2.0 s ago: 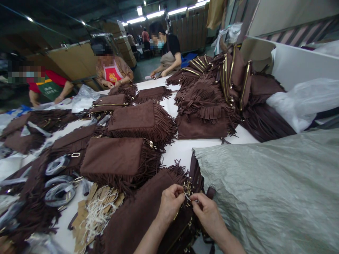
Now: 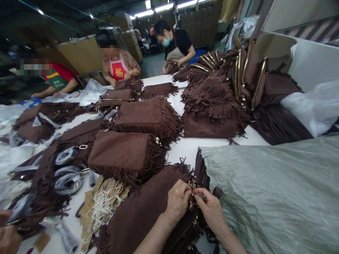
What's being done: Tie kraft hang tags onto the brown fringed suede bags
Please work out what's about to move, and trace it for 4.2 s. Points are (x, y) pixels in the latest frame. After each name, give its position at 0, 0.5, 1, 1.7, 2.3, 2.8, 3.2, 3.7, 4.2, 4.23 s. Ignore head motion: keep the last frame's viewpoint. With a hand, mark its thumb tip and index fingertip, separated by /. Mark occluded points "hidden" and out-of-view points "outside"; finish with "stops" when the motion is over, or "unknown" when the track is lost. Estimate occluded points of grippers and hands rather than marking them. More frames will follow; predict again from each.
kraft hang tag with white string: (193, 194) (193, 194) (193, 194) (189, 192) (183, 194) (186, 193) (184, 196) (193, 198) (189, 201) (188, 201)
left hand: (187, 190)/(191, 194) (185, 190)/(187, 193) (187, 192)/(190, 195) (175, 191)/(178, 193) (176, 195)/(178, 187) (183, 194)/(188, 197) (180, 197)/(184, 200) (179, 197)/(179, 195) (186, 214)/(182, 212) (186, 214)/(181, 212)
right hand: (195, 194)/(192, 194) (194, 194)/(193, 194) (195, 195)/(194, 195) (194, 195)/(190, 191) (189, 193)/(184, 194) (189, 196)/(184, 197) (189, 197)/(185, 198) (203, 209)/(195, 195) (196, 201)/(193, 201) (196, 201)/(193, 202)

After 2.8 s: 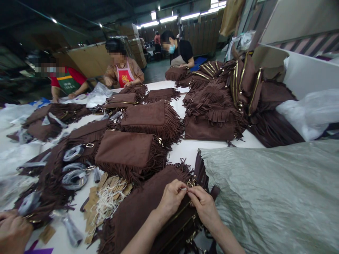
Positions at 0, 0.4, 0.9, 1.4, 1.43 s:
kraft hang tag with white string: (186, 189) (185, 192) (193, 194) (189, 196) (189, 196)
left hand: (184, 190)/(188, 193) (181, 192)/(185, 195) (181, 192)/(181, 190) (187, 206)/(183, 204) (187, 206)/(182, 205)
right hand: (189, 192)/(185, 193) (190, 192)/(186, 194) (203, 205)/(195, 193) (196, 198)/(194, 198) (196, 198)/(194, 198)

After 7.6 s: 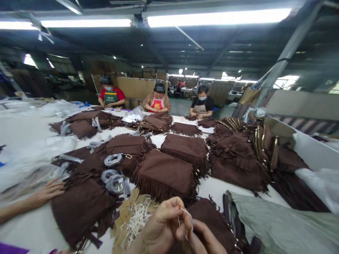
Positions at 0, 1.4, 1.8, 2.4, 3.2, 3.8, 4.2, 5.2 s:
kraft hang tag with white string: (186, 233) hidden hidden outside (230, 234) (230, 234) (229, 238) (238, 243)
left hand: (182, 208)/(179, 212) (227, 246)/(229, 242) (233, 247)/(233, 234) (228, 226)/(230, 227) (231, 240)/(232, 235) (233, 244)/(234, 234) (234, 249)/(232, 237) (221, 222)/(221, 231)

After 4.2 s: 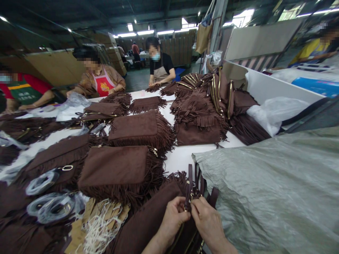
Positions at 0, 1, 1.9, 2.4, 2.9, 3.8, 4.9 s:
kraft hang tag with white string: (188, 206) (196, 206) (188, 204) (186, 200) (186, 198) (193, 205) (212, 230)
brown fringed suede bag: (152, 219) (148, 226) stops
left hand: (190, 217)/(191, 203) (179, 197)/(181, 203) (177, 191)/(178, 198) (177, 190)/(179, 197) (179, 191)/(179, 197) (186, 202)/(186, 202) (199, 215)/(199, 215)
right hand: (195, 204)/(192, 209) (208, 207)/(203, 197) (190, 204)/(187, 202) (191, 200)/(188, 201) (190, 199)/(188, 204) (199, 201)/(194, 200) (206, 215)/(203, 219)

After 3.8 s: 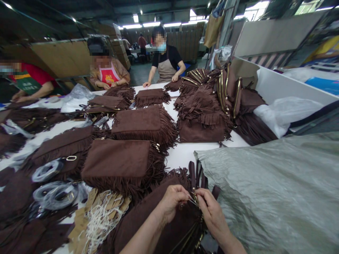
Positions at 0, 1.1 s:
kraft hang tag with white string: (194, 202) (213, 227)
left hand: (188, 198)/(187, 198) (200, 212)/(200, 211)
right hand: (200, 198)/(195, 196) (207, 212)/(204, 215)

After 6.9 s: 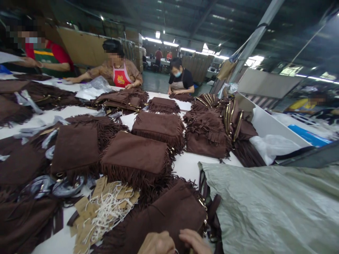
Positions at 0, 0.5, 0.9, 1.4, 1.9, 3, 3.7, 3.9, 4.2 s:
kraft hang tag with white string: (176, 251) (196, 247) (205, 244) (215, 241) (212, 233) (205, 206) stops
left hand: (173, 250)/outside (195, 234)/(195, 237) (206, 211)/(205, 206) (201, 205)/(201, 201) (198, 206)/(200, 202) (199, 205)/(201, 202) (200, 202)/(202, 203) (201, 205)/(202, 204) (201, 206)/(202, 204)

